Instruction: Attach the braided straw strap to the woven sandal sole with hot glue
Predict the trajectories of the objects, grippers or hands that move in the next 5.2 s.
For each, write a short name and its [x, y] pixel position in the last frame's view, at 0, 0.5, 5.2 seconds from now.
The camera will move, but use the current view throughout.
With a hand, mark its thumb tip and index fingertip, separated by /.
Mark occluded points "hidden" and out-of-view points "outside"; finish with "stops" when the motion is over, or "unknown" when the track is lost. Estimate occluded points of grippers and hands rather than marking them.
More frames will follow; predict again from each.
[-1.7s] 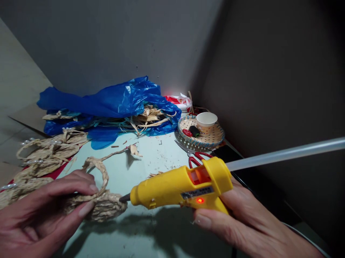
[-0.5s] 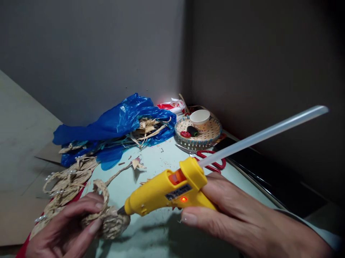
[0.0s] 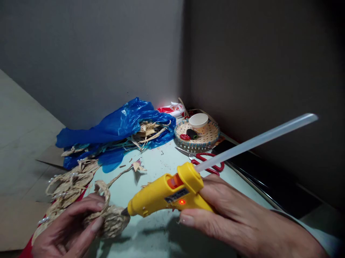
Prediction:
yellow hot glue gun: [168, 192] [168, 182] [197, 229]
woven straw sandal sole with braided strap: [112, 221] [112, 215] [150, 232]
left hand: [100, 212]/[100, 210] [106, 207]/[99, 205] [117, 207]/[124, 195]
right hand: [174, 209]/[199, 226] [173, 194]/[195, 212] [159, 199]/[159, 183]

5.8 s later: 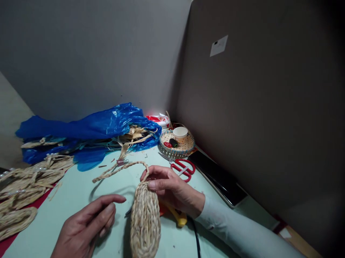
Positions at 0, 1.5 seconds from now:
left hand: [116, 201]/[119, 198] [137, 200]/[140, 195]
right hand: [144, 186]/[145, 180] [140, 182]/[140, 185]

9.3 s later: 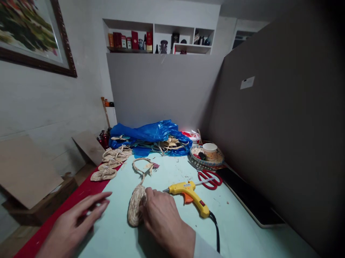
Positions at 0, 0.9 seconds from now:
woven straw sandal sole with braided strap: [137, 205] [149, 183]
left hand: [112, 199]/[113, 194] [149, 170]/[147, 170]
right hand: [141, 209]/[143, 203] [156, 181]/[157, 177]

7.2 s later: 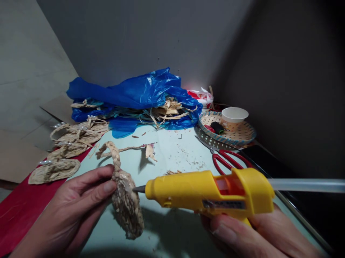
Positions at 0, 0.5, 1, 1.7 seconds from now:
yellow hot glue gun: hidden hidden [194, 179] [198, 200]
woven straw sandal sole with braided strap: hidden [126, 201] [125, 201] [130, 239]

